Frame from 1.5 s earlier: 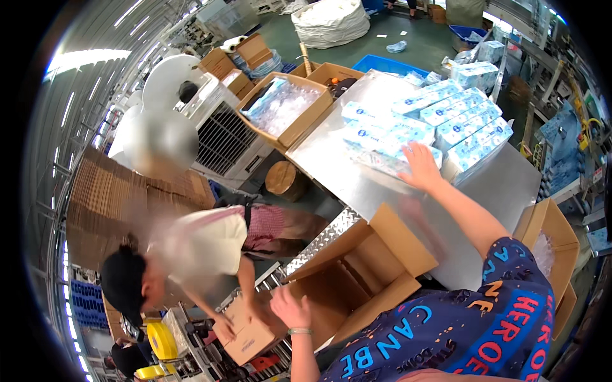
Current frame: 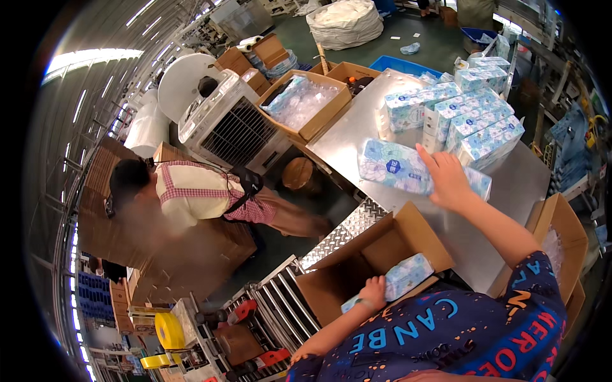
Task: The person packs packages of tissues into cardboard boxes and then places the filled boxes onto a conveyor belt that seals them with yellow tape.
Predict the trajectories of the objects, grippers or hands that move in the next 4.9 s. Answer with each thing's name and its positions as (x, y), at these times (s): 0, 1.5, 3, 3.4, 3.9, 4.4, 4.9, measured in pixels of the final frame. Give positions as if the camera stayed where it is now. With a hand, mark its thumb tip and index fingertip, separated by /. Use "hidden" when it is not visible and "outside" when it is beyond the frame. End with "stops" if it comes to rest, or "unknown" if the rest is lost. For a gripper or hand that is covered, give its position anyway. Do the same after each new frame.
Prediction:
blue floral tissue pack: (394, 283) (422, 263) hidden hidden hidden hidden hidden
blue floral tissue pack: (419, 172) (411, 249) hidden hidden hidden hidden hidden
blue floral tissue pack: (478, 122) (450, 160) (390, 290) (400, 277) stops
blue floral tissue pack: (491, 143) (507, 142) (364, 251) (382, 260) (394, 257) stops
left hand: (383, 299)/(381, 279) (441, 197)/(428, 163) (392, 289)/(383, 282) (383, 276)/(371, 257) (383, 267)/(378, 262) (384, 267)/(383, 259) (395, 261)/(395, 254)
right hand: (431, 190)/(420, 150) (496, 166)/(485, 137) (365, 264)/(351, 265) (521, 218)/(526, 208) (520, 282)/(519, 284) (514, 288)/(514, 287) (546, 249)/(546, 248)

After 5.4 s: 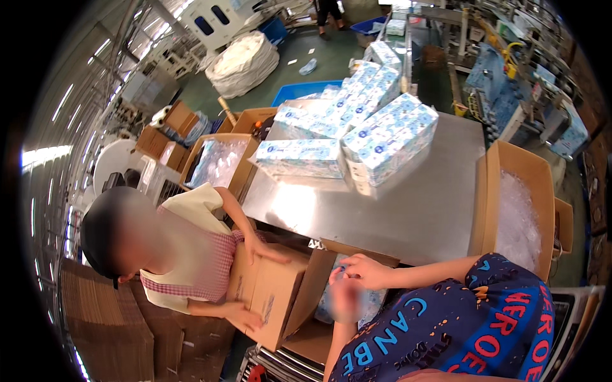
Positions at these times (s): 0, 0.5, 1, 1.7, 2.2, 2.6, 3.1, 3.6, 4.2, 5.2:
brown cardboard box: (337, 301) (337, 301) (337, 301) (337, 301) (337, 301) (337, 301) (337, 301) (337, 301) (342, 307) outside
blue floral tissue pack: (382, 122) (382, 122) (382, 122) (381, 163) (360, 191) (308, 290) (351, 294) (378, 294) (378, 294) hidden
blue floral tissue pack: (398, 143) (398, 143) (398, 143) (398, 143) (434, 191) (402, 207) (325, 338) (349, 294) (349, 300) hidden
left hand: (346, 277)/(343, 267) (334, 284)/(335, 277) (338, 273)/(334, 268) (383, 223)/(361, 200) (363, 218)/(333, 205) (344, 322)/(311, 318) (347, 307)/(330, 300) (344, 313)/(320, 314) (340, 351)/(334, 352) (282, 379)/(260, 380)
right hand: (348, 280)/(350, 277) (357, 240)/(359, 242) (457, 194)/(458, 187) (368, 180)/(365, 172) (414, 207)/(416, 183) (400, 215)/(388, 188) (351, 321)/(330, 345) (344, 279)/(330, 268) (364, 257)/(360, 252) (326, 364)/(307, 359)

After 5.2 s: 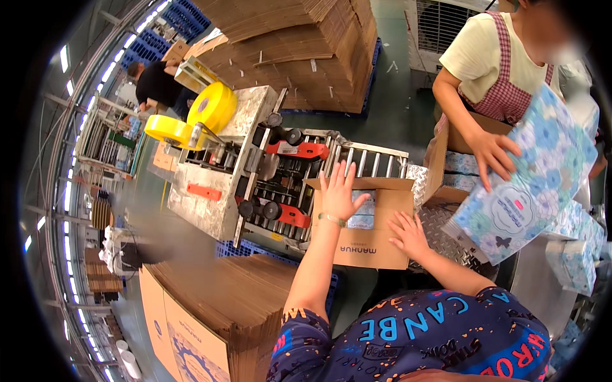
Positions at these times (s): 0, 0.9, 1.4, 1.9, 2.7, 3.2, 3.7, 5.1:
brown cardboard box: (365, 222) (315, 178) (280, 184) (280, 184) hidden hidden hidden hidden
brown cardboard box: (182, 334) (182, 334) (182, 334) (184, 352) (406, 259) (437, 245) (488, 252) (389, 233)
left hand: (366, 199)/(353, 172) (328, 189)/(323, 173) (308, 228)/(300, 215) (223, 347)/(209, 342) (252, 262)/(276, 234) (420, 220)/(369, 202) (439, 282)/(459, 234) (327, 222)/(341, 227)
right hand: (391, 242)/(393, 219) (366, 176)/(381, 168) (360, 192)/(359, 191) (401, 246)/(399, 244) (488, 287)/(498, 272) (491, 264)/(486, 268) (542, 244)/(540, 233) (454, 253)/(448, 246)

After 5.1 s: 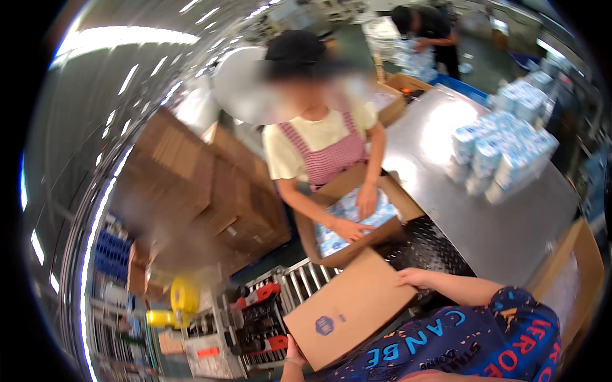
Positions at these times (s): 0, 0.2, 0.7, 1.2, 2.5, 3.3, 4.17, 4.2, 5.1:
brown cardboard box: (349, 308) (400, 267) (403, 265) (416, 262) stops
blue floral tissue pack: (478, 134) (478, 134) (478, 134) (471, 138) (425, 277) (435, 277) (453, 261) (453, 261) hidden
blue floral tissue pack: (499, 145) (499, 145) (499, 145) (499, 145) (470, 181) (425, 256) (439, 248) (439, 248) hidden
blue floral tissue pack: (526, 158) (526, 158) (526, 158) (526, 158) (526, 158) (526, 158) (464, 194) (463, 195) (444, 272)
blue floral tissue pack: hidden hidden hidden hidden (513, 135) (513, 135) (537, 151) (535, 151) (398, 220)
left hand: (294, 331)/(311, 328) (341, 304)/(350, 307) (356, 301)/(351, 298) (389, 243)/(386, 229) (405, 302)/(404, 282) (409, 288)/(404, 281) (452, 202)/(458, 180) (453, 200)/(461, 180) (431, 300)/(421, 283)
right hand: (395, 283)/(389, 281) (372, 302)/(371, 292) (456, 234)/(455, 215) (453, 161)/(446, 141) (484, 210)/(481, 184) (425, 260)/(425, 261) (526, 161)/(521, 141) (525, 164)/(521, 142) (429, 256)/(408, 245)

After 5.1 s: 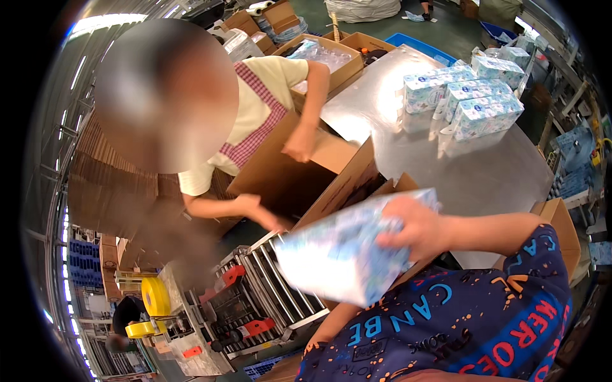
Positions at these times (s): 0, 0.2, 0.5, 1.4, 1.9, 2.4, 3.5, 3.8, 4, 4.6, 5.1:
blue floral tissue pack: (410, 249) (406, 264) (392, 273) (398, 254) (398, 254) (398, 254) (398, 254) (398, 254) hidden hidden hidden
blue floral tissue pack: (356, 248) (373, 230) (383, 228) (411, 235) (419, 238) (423, 216) (423, 216) (423, 216) hidden hidden hidden
blue floral tissue pack: (488, 115) (488, 115) (488, 115) (488, 115) (488, 115) (488, 115) (468, 153) (444, 163) (466, 174) (401, 267) (395, 269)
blue floral tissue pack: hidden hidden hidden (502, 127) (502, 127) (502, 127) (502, 146) (493, 177) (508, 209) (393, 196) (361, 231)
small clear plastic packet: hidden hidden hidden (527, 285) (517, 217) (399, 213) hidden hidden hidden hidden hidden
left hand: (399, 277)/(386, 259) (404, 275)/(390, 256) (386, 277)/(379, 262) (371, 250)/(370, 244) (366, 257)/(364, 252) (371, 259)/(368, 253) (466, 206)/(464, 170) (447, 173)/(430, 156) (447, 201)/(435, 171) (367, 267)/(366, 243) (366, 267)/(356, 250)
right hand: (396, 247)/(370, 241) (374, 248)/(351, 258) (362, 246)/(351, 243) (524, 278)/(526, 278) (526, 219)/(526, 221) (403, 217)/(402, 210) (480, 145)/(485, 143) (483, 186)/(491, 174) (483, 190)/(497, 162) (431, 233)/(461, 186) (370, 244)/(357, 227)

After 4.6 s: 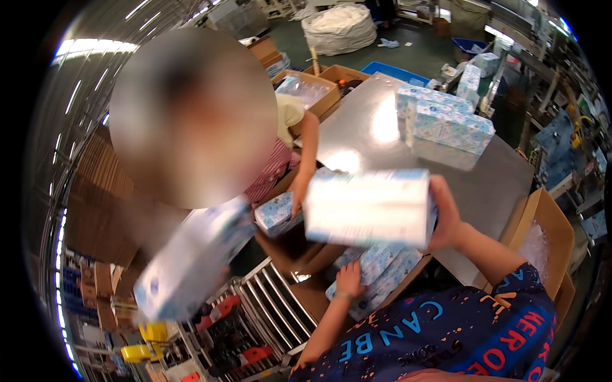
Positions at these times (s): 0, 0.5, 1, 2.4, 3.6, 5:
brown cardboard box: (363, 282) (363, 282) (360, 266) (265, 334) (209, 333) outside
blue floral tissue pack: (368, 208) (348, 251) (369, 263) hidden hidden hidden
left hand: (358, 284)/(355, 262) (357, 284)/(346, 269) (316, 291)/(307, 288) (270, 313)/(250, 308) (244, 333)/(232, 331) outside
right hand: (408, 237)/(425, 188) (358, 261)/(344, 247) (394, 207)/(392, 197) (319, 314)/(309, 287) (245, 303)/(243, 291) (333, 319)/(307, 305)

